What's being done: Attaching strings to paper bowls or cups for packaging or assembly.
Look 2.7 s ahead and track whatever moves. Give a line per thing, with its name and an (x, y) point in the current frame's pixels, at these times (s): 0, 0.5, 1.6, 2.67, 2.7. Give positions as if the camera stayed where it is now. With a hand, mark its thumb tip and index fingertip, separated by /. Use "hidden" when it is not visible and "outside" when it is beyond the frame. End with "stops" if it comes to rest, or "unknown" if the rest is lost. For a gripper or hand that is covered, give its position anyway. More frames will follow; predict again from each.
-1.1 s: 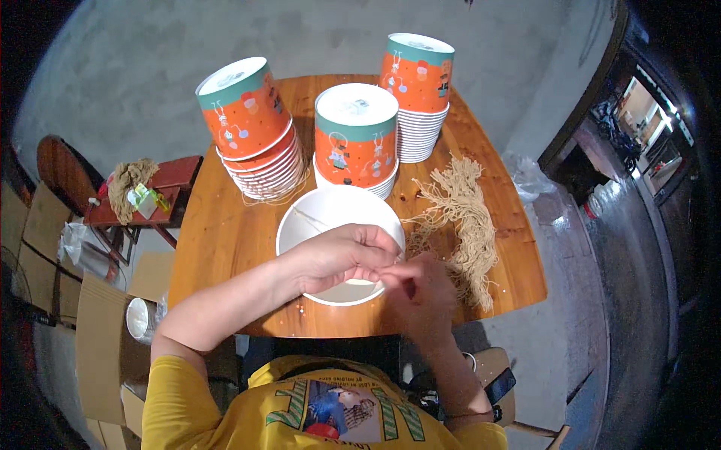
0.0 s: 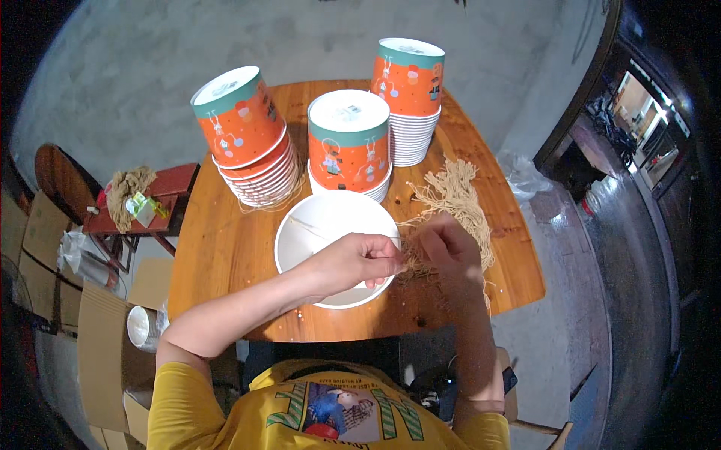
thin tan string: (403, 250) hidden (399, 266) (395, 272) (395, 273)
left hand: (404, 268)/(388, 275) (417, 271)/(414, 273) (393, 278)/(391, 259) (386, 278)/(389, 266) (385, 277)/(388, 266)
right hand: (421, 239)/(419, 240) (417, 272)/(420, 268) (416, 262)/(417, 255) (396, 279)/(405, 271) (395, 280)/(404, 272)

